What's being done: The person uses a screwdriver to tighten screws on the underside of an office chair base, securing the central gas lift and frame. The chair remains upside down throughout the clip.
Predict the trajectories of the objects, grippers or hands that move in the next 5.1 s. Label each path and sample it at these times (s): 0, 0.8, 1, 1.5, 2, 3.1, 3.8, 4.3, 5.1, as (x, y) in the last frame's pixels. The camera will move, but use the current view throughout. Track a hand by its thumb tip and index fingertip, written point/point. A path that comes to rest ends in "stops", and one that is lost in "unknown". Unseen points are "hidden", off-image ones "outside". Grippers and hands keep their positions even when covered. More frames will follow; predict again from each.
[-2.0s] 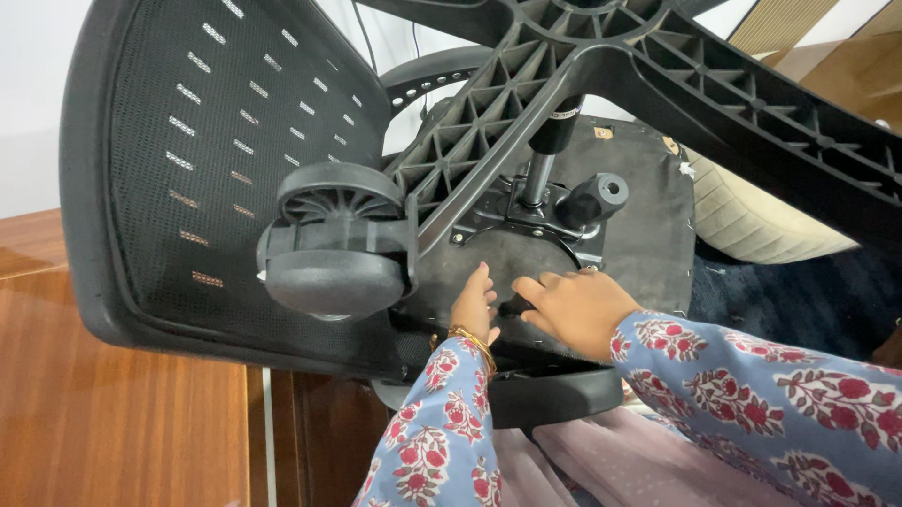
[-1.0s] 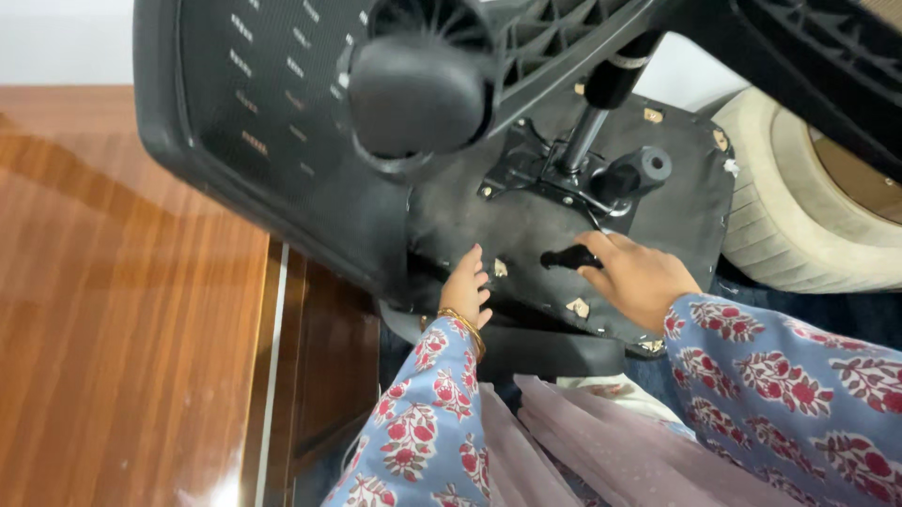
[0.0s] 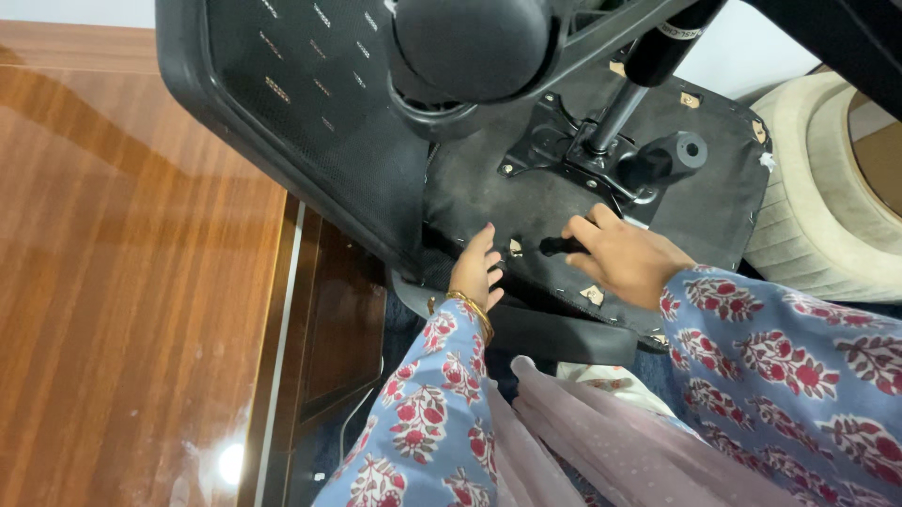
black-handled screwdriver: (561, 246) (564, 251) (554, 253) (568, 258) (555, 256) (550, 258) (553, 247) (570, 244) (596, 264)
left hand: (488, 227)/(490, 241) (508, 248)/(520, 259) (501, 253)/(512, 266) (490, 251)/(495, 267) (494, 255)/(493, 267) (488, 252)/(486, 265) (492, 253)/(488, 265) (496, 251)/(493, 257) (504, 251)/(503, 257)
right hand: (579, 265)/(575, 239) (585, 267)/(565, 228) (574, 270)/(555, 237) (579, 271)/(586, 240) (587, 271)/(554, 241) (582, 279)/(550, 247) (564, 262)/(576, 237) (579, 254)/(597, 224) (584, 315)/(596, 278)

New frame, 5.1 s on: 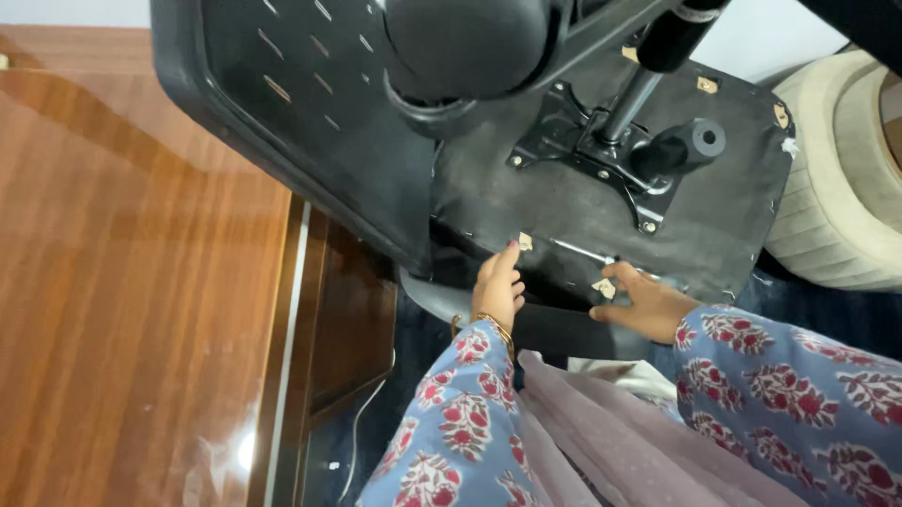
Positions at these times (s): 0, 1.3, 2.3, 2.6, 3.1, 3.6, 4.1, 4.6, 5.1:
black-handled screwdriver: (606, 261) (621, 299) (603, 240) (594, 239) (584, 234) (582, 216) (573, 230) stops
left hand: (512, 248)/(511, 254) (560, 217)/(555, 228) (561, 194)/(559, 211) (540, 204)/(540, 223) (508, 204)/(515, 216) (512, 211)/(520, 223) (506, 218)/(514, 232) stops
right hand: (594, 313)/(607, 274) (657, 323)/(664, 290) (624, 260)/(638, 248) (605, 255)/(629, 225) (592, 242)/(606, 203) (601, 224)/(621, 186) (592, 233)/(608, 194) (590, 237)/(604, 201) (592, 237)/(610, 202)

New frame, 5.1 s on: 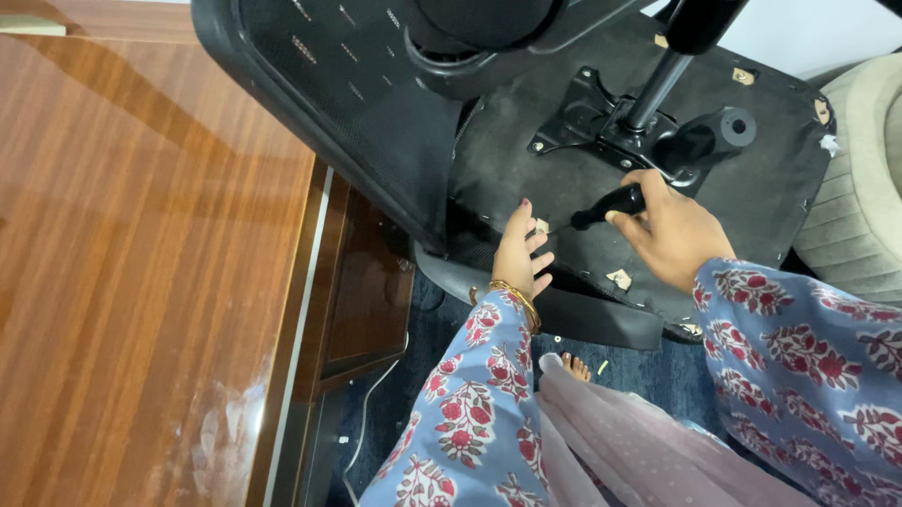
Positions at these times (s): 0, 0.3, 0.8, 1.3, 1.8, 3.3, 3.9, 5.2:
black-handled screwdriver: (596, 213) (593, 210) (603, 213) (614, 206) (607, 212) (583, 223) (573, 234) (571, 241)
left hand: (524, 203)/(531, 222) (521, 208)/(530, 225) (547, 199)/(554, 217) (567, 185)/(573, 205) (547, 211)/(552, 231) (518, 227)/(533, 241) (516, 231)/(535, 241) (517, 198)/(529, 209)
right hand: (614, 218)/(633, 185) (613, 215)/(632, 181) (615, 220)/(630, 188) (627, 211)/(649, 178) (628, 212)/(653, 186) (593, 229)/(633, 205) (584, 229)/(640, 235) (577, 241)/(599, 216)

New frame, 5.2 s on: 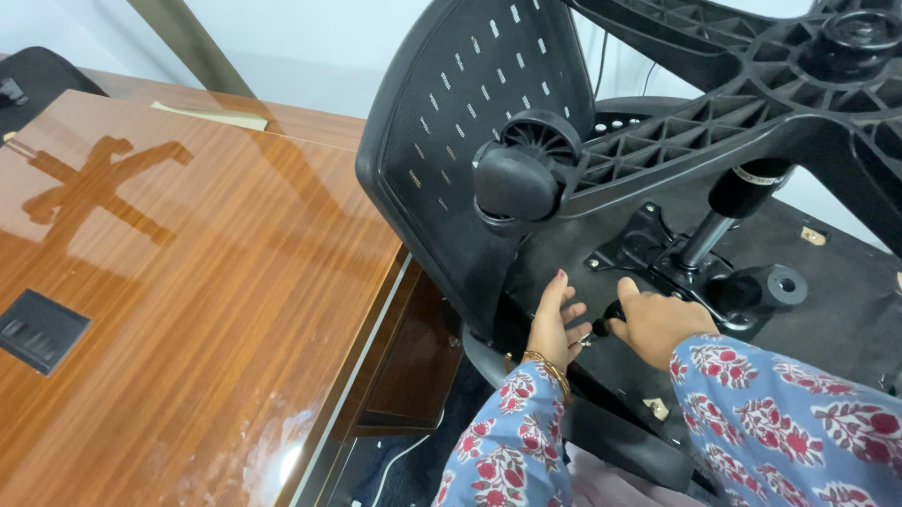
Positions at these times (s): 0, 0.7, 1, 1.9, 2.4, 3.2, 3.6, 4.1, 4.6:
black-handled screwdriver: (606, 323) (608, 321) (613, 320) (607, 318) (611, 317) (604, 319) (618, 318) (596, 316) (587, 319)
left hand: (558, 275)/(572, 288) (568, 265)/(585, 285) (571, 261)/(587, 283) (559, 263)/(578, 286) (557, 266)/(576, 287) (556, 266)/(574, 287) (544, 266)/(564, 286) (536, 267)/(550, 284) (536, 271)/(551, 285)
right hand: (612, 323)/(636, 305) (650, 333)/(621, 306) (650, 334)/(629, 304) (609, 318)/(658, 340) (616, 326)/(650, 312) (605, 323)/(651, 321) (632, 321)/(667, 315) (601, 323)/(620, 303) (608, 339)/(581, 300)

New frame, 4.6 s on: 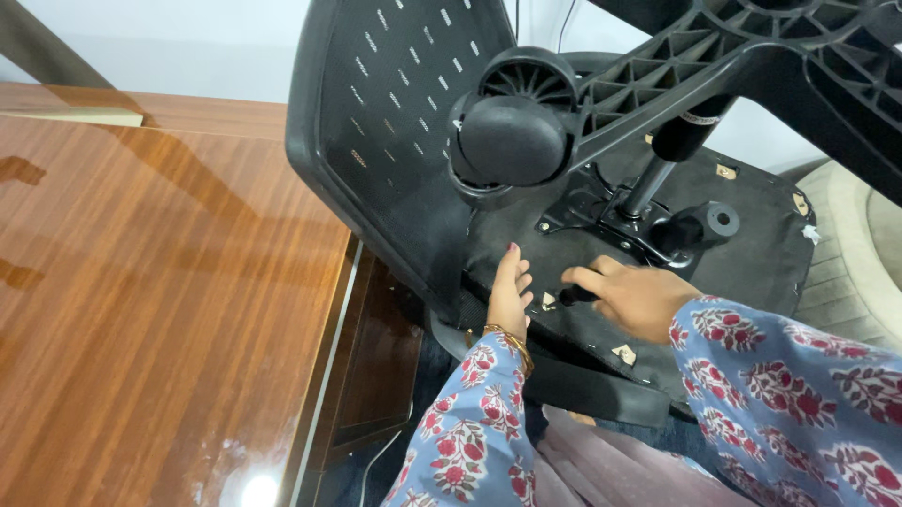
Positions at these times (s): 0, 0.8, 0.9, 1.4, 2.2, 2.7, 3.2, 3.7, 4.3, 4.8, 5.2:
left hand: (513, 251)/(523, 263) (515, 243)/(530, 259) (518, 243)/(531, 259) (519, 245)/(532, 261) (521, 247)/(532, 263) (516, 246)/(527, 258) (500, 240)/(517, 249) (520, 233)/(535, 244) unknown
right hand: (599, 311)/(566, 276) (594, 299)/(589, 274) (600, 306)/(587, 278) (602, 305)/(590, 281) (609, 305)/(585, 274) (581, 300)/(585, 279) (574, 287)/(582, 259) (596, 319)/(562, 289) (594, 303)/(581, 272) (604, 307)/(578, 283) (590, 292)/(613, 271)

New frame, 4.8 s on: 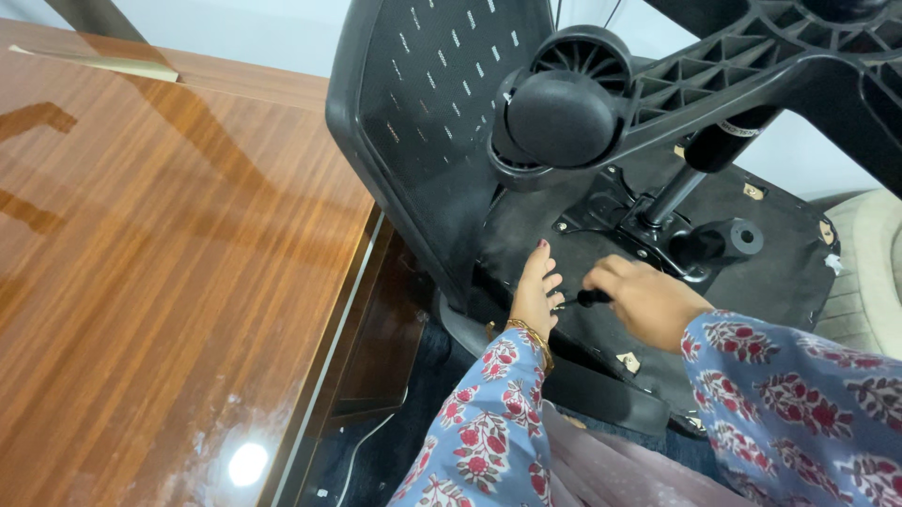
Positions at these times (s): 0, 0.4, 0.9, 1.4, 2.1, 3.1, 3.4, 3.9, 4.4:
black-handled screwdriver: (592, 297) (594, 294) (597, 299) (598, 297) (593, 297) (592, 304) (595, 307) (681, 331) hidden
right hand: (614, 311)/(590, 285) (601, 294)/(626, 276) (615, 307)/(609, 278) (605, 305)/(616, 281) (613, 312)/(593, 280) (616, 327)/(595, 280) (606, 325)/(608, 288) (669, 346)/(688, 319) (738, 363)/(764, 354)

